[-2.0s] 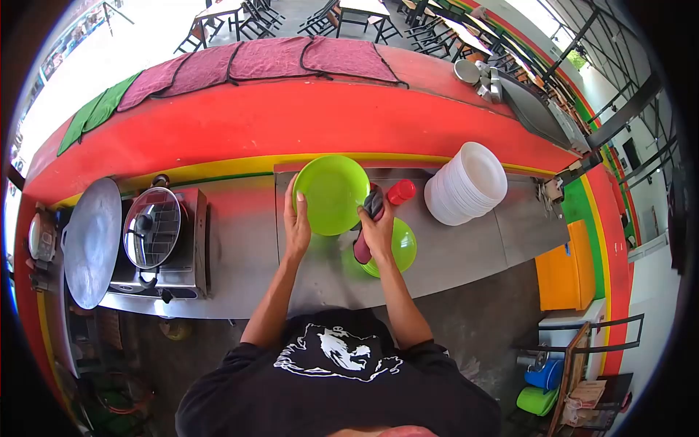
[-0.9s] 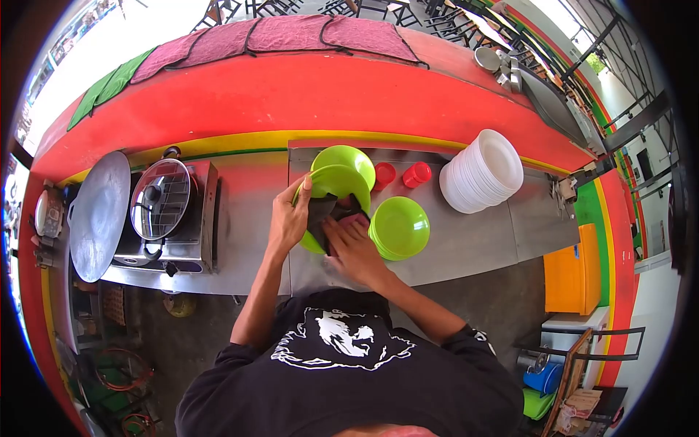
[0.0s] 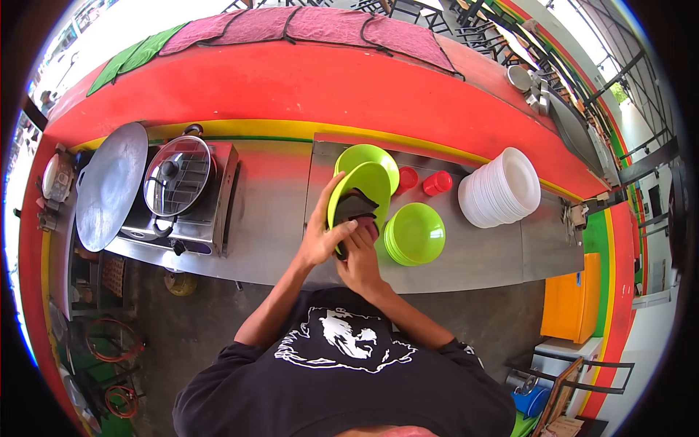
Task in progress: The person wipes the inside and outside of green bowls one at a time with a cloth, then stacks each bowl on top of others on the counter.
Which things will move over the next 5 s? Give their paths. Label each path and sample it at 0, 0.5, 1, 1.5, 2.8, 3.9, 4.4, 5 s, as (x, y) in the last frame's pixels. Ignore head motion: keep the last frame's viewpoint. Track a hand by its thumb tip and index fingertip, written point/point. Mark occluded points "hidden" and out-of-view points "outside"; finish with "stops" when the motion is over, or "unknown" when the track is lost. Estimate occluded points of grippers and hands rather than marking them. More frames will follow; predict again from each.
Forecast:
green plastic bowl: (359, 202) (341, 208) (337, 215) (338, 222) (342, 212) (353, 220) (365, 216) (359, 220)
pink and grey cloth: (356, 216) (350, 223) (348, 226) (344, 235) (354, 221) (345, 233) (356, 230) (349, 237)
left hand: (353, 223)/(343, 176) (331, 219)/(324, 181) (325, 216)/(325, 189) (326, 218)/(331, 198) (327, 209)/(332, 192) (339, 208)/(345, 195) (360, 227)/(353, 189) (347, 216)/(351, 191)
right hand: (338, 252)/(337, 223) (339, 258)/(332, 231) (340, 263)/(335, 233) (342, 267)/(333, 244) (348, 260)/(344, 230) (328, 268)/(327, 239) (337, 263)/(338, 236) (336, 269)/(333, 243)

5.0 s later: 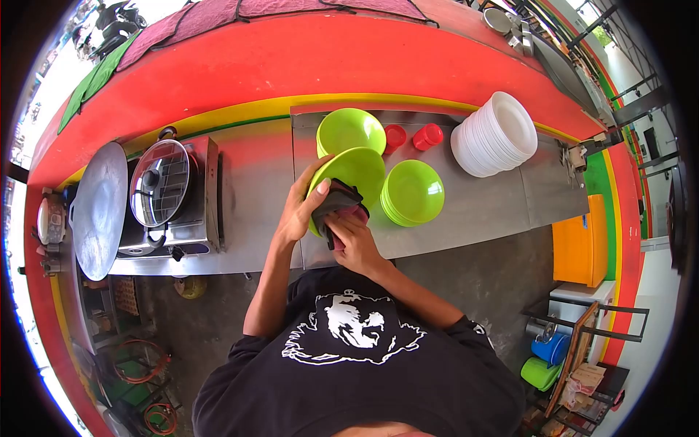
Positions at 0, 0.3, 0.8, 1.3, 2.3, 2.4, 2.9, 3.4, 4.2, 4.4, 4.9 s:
green plastic bowl: (347, 188) (343, 189) (345, 190) (347, 197) (360, 204) (354, 203) (334, 200) (341, 227) (324, 239) (318, 238) (314, 230)
pink and grey cloth: (341, 208) (340, 209) (341, 211) (353, 215) (349, 203) (356, 198) (351, 220) (374, 247) (340, 235) (349, 232) (331, 222)
left hand: (331, 187)/(333, 159) (327, 196)/(327, 165) (329, 192)/(330, 163) (326, 190)/(336, 169) (337, 201)/(344, 177) (332, 202)/(338, 177) (292, 189)/(315, 189) (299, 181)/(332, 192) (303, 199)/(308, 233) (276, 202)/(292, 236) (283, 197)/(303, 229)
right hand: (333, 243)/(324, 217) (340, 244)/(331, 221) (333, 244)/(332, 221) (350, 243)/(350, 221) (337, 202)/(341, 188) (349, 197)/(352, 180) (352, 248)/(351, 224) (375, 240)/(376, 223) (344, 246)/(339, 209) (348, 254)/(347, 221) (331, 245)/(324, 211)

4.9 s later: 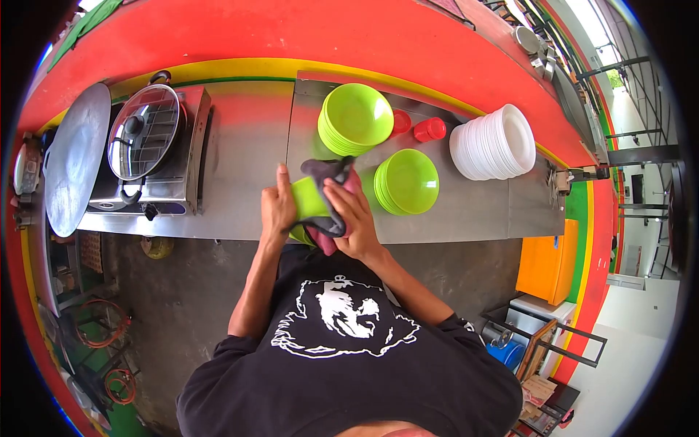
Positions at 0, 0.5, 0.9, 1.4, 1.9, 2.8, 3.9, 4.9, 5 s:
green plastic bowl: (311, 205) (322, 191) (312, 217) (323, 208) (350, 231) (383, 311) (382, 314) (391, 290) (392, 300)
pink and grey cloth: (332, 200) (351, 200) (335, 207) (351, 215) (376, 242) (402, 302) (398, 304) (413, 281) (413, 290)
left hand: (282, 165)/(296, 202) (276, 161)/(292, 189) (312, 177)/(304, 195) (287, 177)/(304, 194) (301, 212)/(318, 222) (352, 286)/(364, 288) (362, 286)/(371, 292) (361, 288)/(373, 277) (366, 281)/(378, 278)
right hand: (327, 225)/(328, 187) (346, 202)/(362, 164) (328, 228)/(331, 186) (347, 218)/(358, 185) (368, 251)/(387, 216) (395, 309)/(391, 289) (396, 311)/(394, 297) (411, 275)/(411, 252) (408, 287)/(408, 265)

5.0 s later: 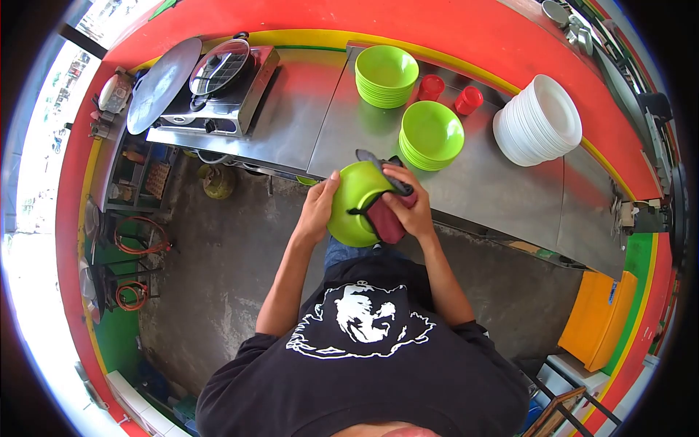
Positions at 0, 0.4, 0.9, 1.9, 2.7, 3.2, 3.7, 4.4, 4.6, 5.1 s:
green plastic bowl: (359, 203) (362, 187) (377, 182) (410, 164) (431, 132) (432, 133) (436, 129) stops
pink and grey cloth: (389, 203) (394, 190) (388, 190) (443, 182) (440, 163) (431, 166) (422, 174) (391, 120) (393, 109) (399, 96)
left hand: (335, 170)/(356, 182) (325, 166)/(350, 172) (343, 167)/(365, 176) (388, 144)/(390, 128) (412, 111)/(417, 93) (414, 117)/(415, 99) (387, 103)/(398, 102) (336, 76)/(349, 78) (337, 68)/(346, 68) (355, 51)/(355, 49)
right hand: (383, 195)/(386, 171) (393, 191)/(399, 165) (370, 223)/(366, 198) (454, 171)/(460, 157) (453, 151)/(464, 145) (452, 159)/(462, 155) (445, 166)/(453, 165) (408, 105)/(417, 103) (410, 92)/(419, 91) (412, 77)/(421, 77)

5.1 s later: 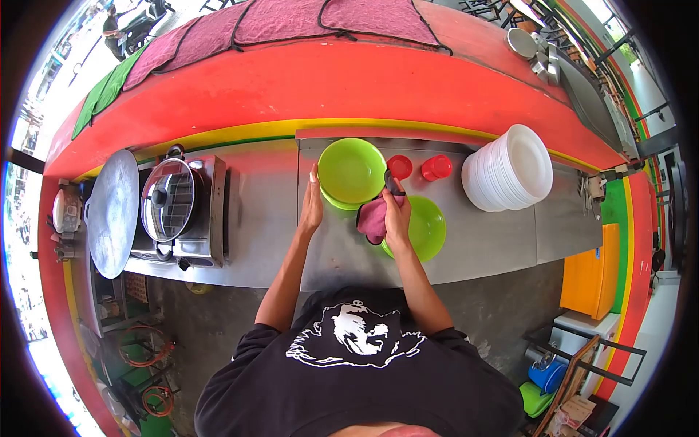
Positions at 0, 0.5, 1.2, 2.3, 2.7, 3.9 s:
green plastic bowl: (352, 170) (352, 170) (356, 172) (335, 253) (347, 266) (411, 322)
pink and grey cloth: (376, 212) (377, 207) (385, 207) (337, 255) (337, 291) (409, 338)
left hand: (320, 178)/(314, 162) (327, 173)/(316, 158) (337, 188)/(318, 165) (300, 243)/(310, 240) (311, 270)/(312, 262) (420, 353)/(418, 323)
right hand: (386, 189)/(392, 178) (383, 183)/(389, 172) (389, 187)/(396, 173) (323, 276)/(324, 247) (337, 325)/(333, 293) (410, 355)/(406, 346)

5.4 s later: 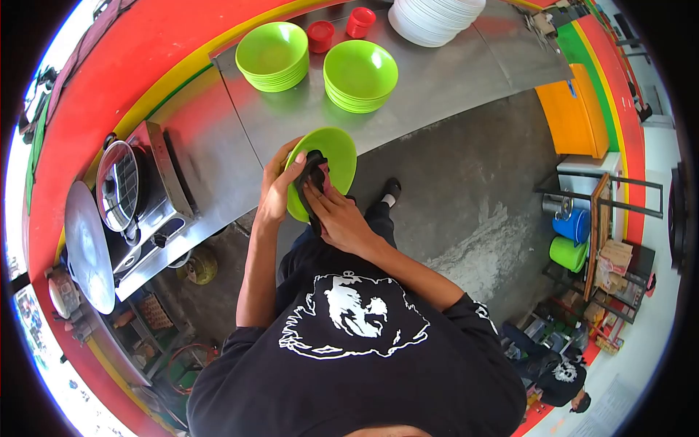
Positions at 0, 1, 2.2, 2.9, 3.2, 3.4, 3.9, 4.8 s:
green plastic bowl: (322, 172) (286, 184) (249, 208) (245, 213) (254, 206) (259, 208) (263, 217) (277, 210)
pink and grey cloth: (315, 186) (282, 202) (256, 238) (255, 228) (261, 226) (259, 236) (276, 225) (287, 225)
left hand: (302, 154)/(309, 140) (260, 190)/(270, 164) (224, 222)/(230, 191) (217, 221)/(228, 199) (223, 214)/(238, 195) (231, 212)/(242, 190) (235, 222)/(243, 193) (246, 212)/(258, 193)
right hand: (321, 228)/(304, 185) (300, 230)/(278, 208) (271, 247)/(251, 239) (280, 237)/(261, 231) (285, 242)/(267, 232) (270, 276)/(250, 235) (297, 279)/(273, 225) (301, 259)/(291, 231)

